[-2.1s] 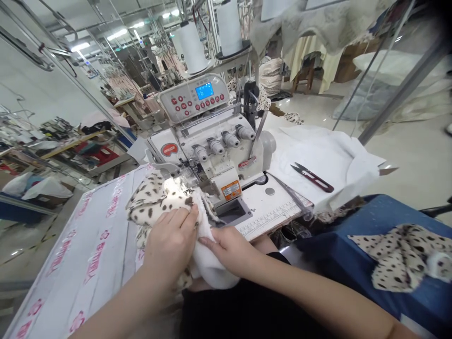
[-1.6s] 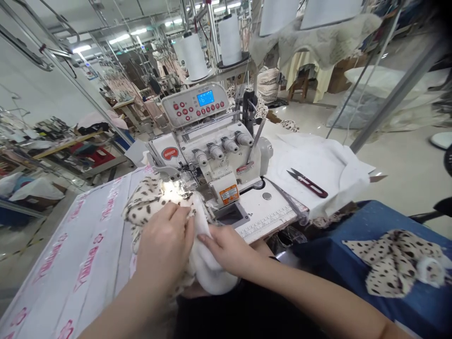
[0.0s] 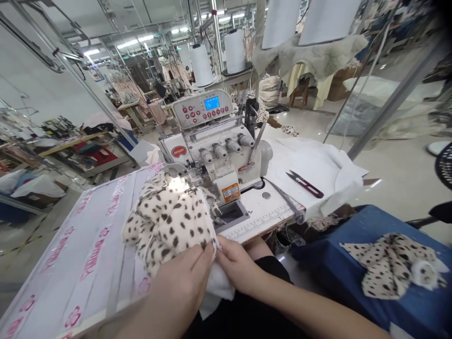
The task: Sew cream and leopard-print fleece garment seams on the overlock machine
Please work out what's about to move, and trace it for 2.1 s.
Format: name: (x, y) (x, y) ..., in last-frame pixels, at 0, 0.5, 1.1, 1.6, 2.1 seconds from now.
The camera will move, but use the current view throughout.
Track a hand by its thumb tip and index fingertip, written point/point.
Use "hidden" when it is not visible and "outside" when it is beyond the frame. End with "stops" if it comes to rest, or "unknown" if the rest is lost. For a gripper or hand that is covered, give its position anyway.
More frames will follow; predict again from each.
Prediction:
leopard-print fleece piece with white lining: (175, 229) (173, 216) (178, 238) (181, 243) (180, 249)
left hand: (206, 261)/(216, 244) (198, 227)/(202, 215) (200, 304)/(207, 283) outside outside
right hand: (208, 248)/(202, 254) (203, 221)/(200, 226) (212, 311)/(207, 301) outside outside

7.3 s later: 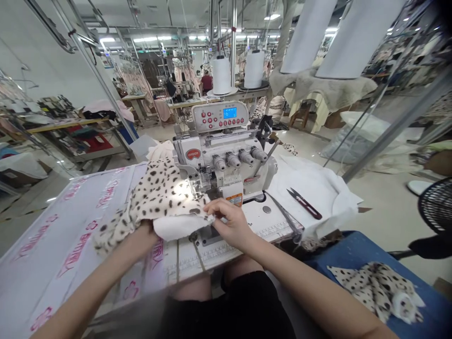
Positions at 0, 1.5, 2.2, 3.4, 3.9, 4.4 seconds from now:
leopard-print fleece piece with white lining: (154, 200) (152, 208) (152, 203) (148, 251) (149, 299) outside
left hand: (170, 232)/(163, 240) (194, 220)/(204, 213) (188, 215)/(197, 208) (191, 338)/outside (146, 251)/(137, 233) outside
right hand: (216, 219)/(209, 219) (214, 222)/(207, 211) (212, 209)/(203, 215) (203, 243)/(197, 235) (186, 300)/(175, 285) (149, 307)/(146, 302)

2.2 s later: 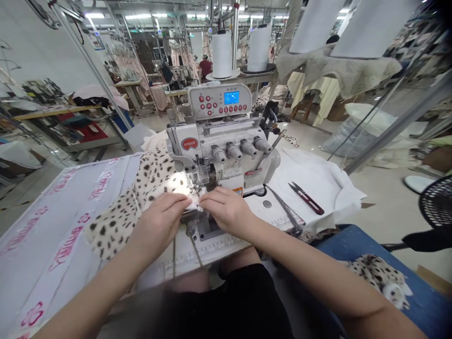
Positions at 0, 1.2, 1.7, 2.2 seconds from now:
leopard-print fleece piece with white lining: (143, 198) (139, 249) (142, 298) outside
left hand: (183, 211)/(193, 202) outside (137, 248)/(128, 229) outside
right hand: (210, 204)/(200, 210) (200, 240)/(193, 231) (182, 297)/(169, 282) (141, 306)/(139, 300)

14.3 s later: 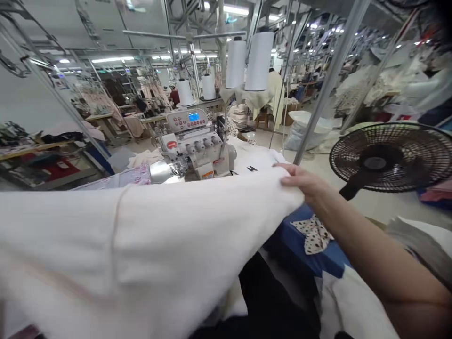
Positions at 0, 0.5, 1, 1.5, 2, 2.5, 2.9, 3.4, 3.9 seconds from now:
cream fleece garment: (186, 258) (149, 260) (157, 247) (165, 232) (160, 221) (162, 220) (163, 219) (160, 221) (163, 217)

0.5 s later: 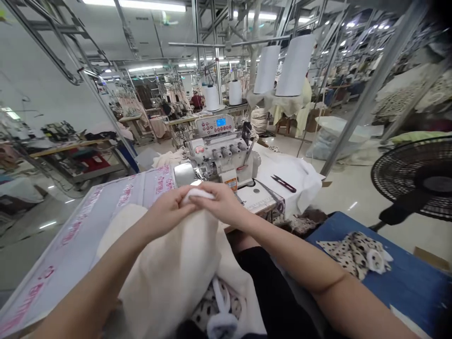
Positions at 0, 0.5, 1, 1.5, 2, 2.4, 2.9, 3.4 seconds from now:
cream fleece garment: (180, 268) (183, 253) (190, 237) (186, 225) (187, 224) (189, 224) (186, 226) (188, 221)
left hand: (202, 206)/(202, 195) (198, 184)/(191, 192) (201, 183)/(197, 185) (201, 184)/(199, 188) (203, 183)/(199, 188) (203, 182)/(201, 185) (210, 197)/(211, 184) (209, 190)/(209, 180)
right hand: (193, 199)/(195, 200) (212, 261)/(204, 254) (210, 232)/(215, 227) (213, 241)/(225, 244) (213, 240)/(225, 244) (212, 239)/(226, 244) (215, 234)/(228, 239) (217, 227)/(228, 231)

